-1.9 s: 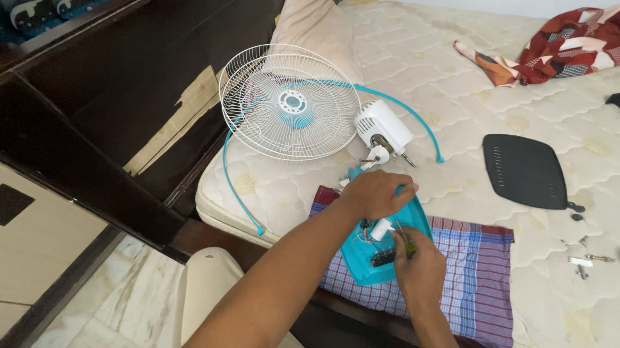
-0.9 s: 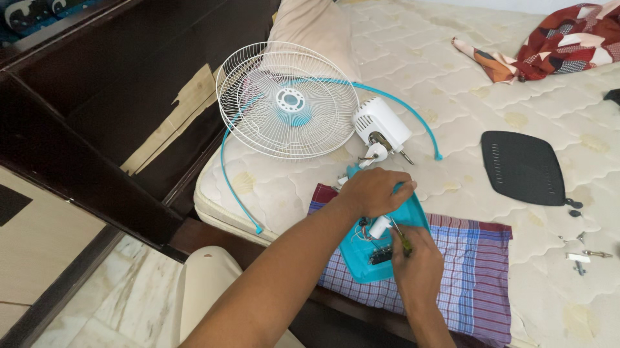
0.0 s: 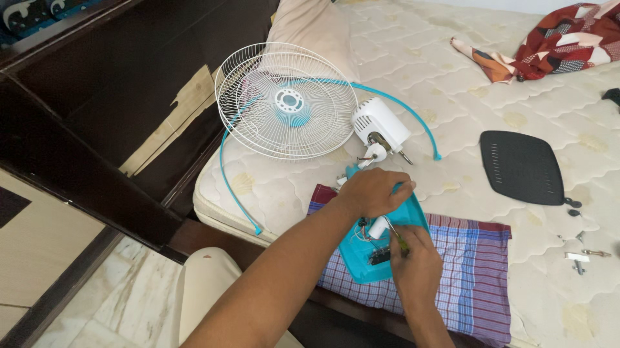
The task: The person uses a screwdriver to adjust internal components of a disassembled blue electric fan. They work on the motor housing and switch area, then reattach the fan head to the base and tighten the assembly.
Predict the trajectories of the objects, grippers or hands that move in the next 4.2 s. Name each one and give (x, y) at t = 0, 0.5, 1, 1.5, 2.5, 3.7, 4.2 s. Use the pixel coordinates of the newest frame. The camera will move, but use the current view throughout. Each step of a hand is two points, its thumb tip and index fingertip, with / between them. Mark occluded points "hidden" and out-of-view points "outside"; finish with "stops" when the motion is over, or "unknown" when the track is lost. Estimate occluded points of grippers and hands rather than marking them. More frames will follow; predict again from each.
yellow-handled screwdriver: (400, 241) (399, 241) (402, 240) (402, 242) (405, 244) (557, 236) (561, 232)
right hand: (392, 235)/(395, 228) (393, 237)/(394, 228) (393, 233)/(397, 228) (394, 236)/(399, 230) (396, 237)/(399, 226) (546, 229)/(551, 229) (556, 242)/(563, 237)

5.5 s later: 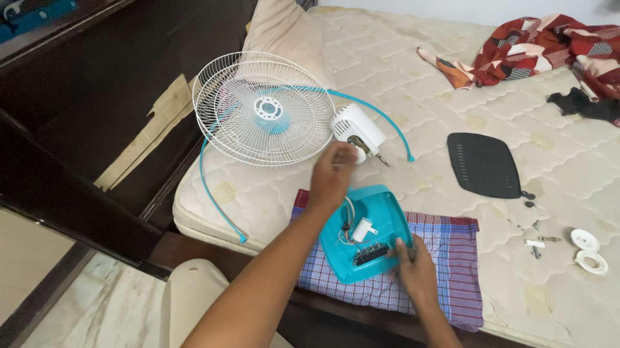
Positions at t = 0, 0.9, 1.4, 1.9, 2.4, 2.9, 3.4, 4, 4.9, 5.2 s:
yellow-handled screwdriver: (411, 253) hidden hidden hidden (489, 238) (492, 258) (492, 224) (491, 186) hidden hidden
blue fan base: (366, 233) (444, 241) (433, 252) (452, 236) (457, 235) (461, 230) (450, 239) (437, 159) (419, 178) (419, 178)
white fan motor housing: (357, 129) (357, 127) (356, 130) (361, 128) (360, 125) (353, 127) (312, 180) (300, 211) (313, 211) (319, 218)
white power cord with plug: hidden (387, 246) (387, 246) (387, 246) (387, 246) (387, 246) (387, 246) (387, 246) (408, 246) (452, 207)
left hand: (355, 156)/(355, 152) (371, 161)/(351, 144) (370, 168)/(352, 162) (390, 162)/(374, 114) (377, 149)/(356, 105) (375, 131)/(322, 114) (321, 175)/(275, 192) (303, 214)/(286, 236) (333, 229)/(286, 189) (335, 246)/(304, 195)
right hand: (398, 242)/(399, 237) (500, 219)/(502, 217) (507, 235)/(513, 214) (534, 204)/(514, 213) (467, 231)/(509, 209) (513, 204)/(509, 206) (441, 230)/(461, 221) (456, 194)/(469, 175) (417, 263)/(420, 246) (429, 239)/(446, 220)

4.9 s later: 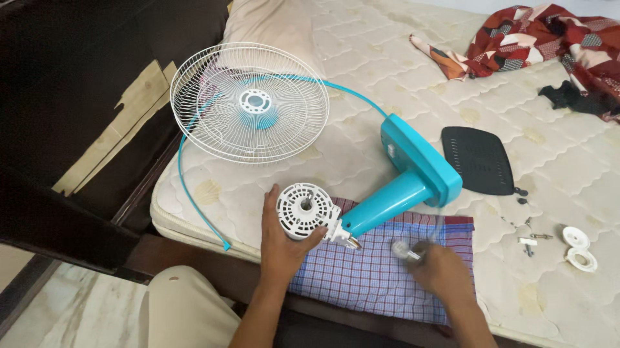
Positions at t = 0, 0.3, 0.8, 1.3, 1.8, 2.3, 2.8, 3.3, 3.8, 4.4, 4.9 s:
yellow-handled screwdriver: hidden hidden (398, 216) (434, 231) (434, 253) (407, 244) (410, 238) (423, 232) (417, 231) (417, 217) (408, 219)
blue fan base: (412, 174) (412, 174) (416, 167) (435, 167) (442, 163) stops
white fan motor housing: (304, 213) (311, 220) (313, 219) (348, 233) (349, 226) (362, 236) (372, 242) (382, 244) (359, 242) (375, 241) (371, 244)
white power cord with plug: (405, 251) (455, 211) stops
left hand: (325, 231)/(274, 188) (327, 250)/(294, 195) (335, 248)/(295, 201) (374, 256)/(322, 217) (379, 251)/(324, 213) (390, 272)/(348, 211) (393, 229)/(380, 223) (392, 219)/(386, 222) (352, 197)/(355, 218) (375, 194)/(366, 211) (369, 198)/(362, 213)
right hand: (409, 263)/(413, 246) (422, 239)/(440, 220) (376, 206)/(383, 214) (419, 218)/(429, 221) (432, 235)/(425, 225) (397, 243)/(396, 224) (398, 241)/(397, 224) (417, 232)/(420, 228) (408, 238)/(405, 222) (409, 222)/(422, 194) (399, 225)/(415, 199)

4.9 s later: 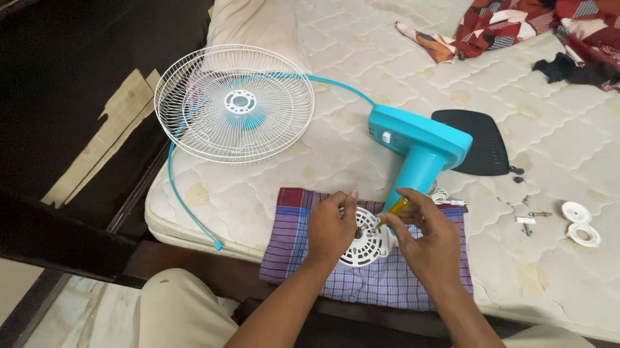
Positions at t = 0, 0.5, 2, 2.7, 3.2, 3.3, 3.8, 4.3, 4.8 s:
right hand: (385, 217)/(398, 190) (380, 222)/(393, 196) (379, 215)/(386, 195) (377, 219)/(384, 200) (379, 214)/(397, 196) (383, 212)/(398, 196) (374, 213)/(384, 196) stops

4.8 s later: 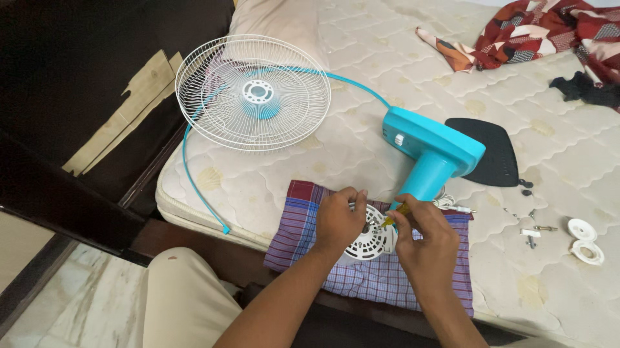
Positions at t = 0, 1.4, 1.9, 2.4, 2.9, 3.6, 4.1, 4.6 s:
yellow-handled screwdriver: (396, 215) (394, 214) (394, 214) (393, 213) (393, 212) (393, 214) (392, 215) (430, 204)
right hand: (391, 212)/(400, 194) (388, 214)/(390, 191) (390, 216)/(390, 192) (391, 217)/(393, 191) (392, 217)/(394, 191) (393, 218)/(395, 193) (393, 219)/(393, 193) (424, 207)/(423, 187)

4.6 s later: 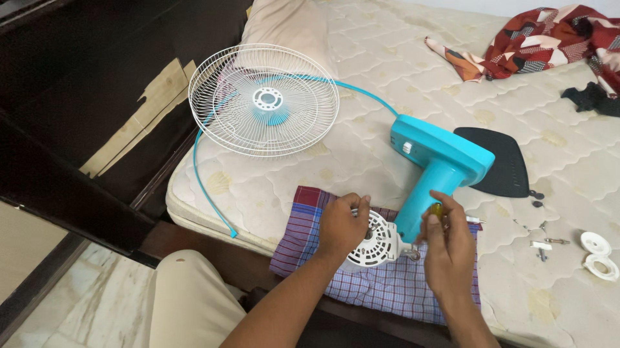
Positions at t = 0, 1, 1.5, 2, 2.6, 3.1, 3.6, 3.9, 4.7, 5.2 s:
yellow-handled screwdriver: (436, 212) (414, 255) (411, 251) (420, 245) (430, 240) (416, 224) (408, 227) (406, 228) (397, 228) (397, 228)
right hand: (430, 214)/(429, 194) (397, 266)/(402, 237) (384, 257)/(400, 234) (394, 246)/(409, 216) (411, 232)/(426, 220) (423, 219)/(432, 209) (409, 226)/(419, 210) (404, 231)/(411, 209) (391, 235)/(399, 210) (397, 229)/(398, 210)

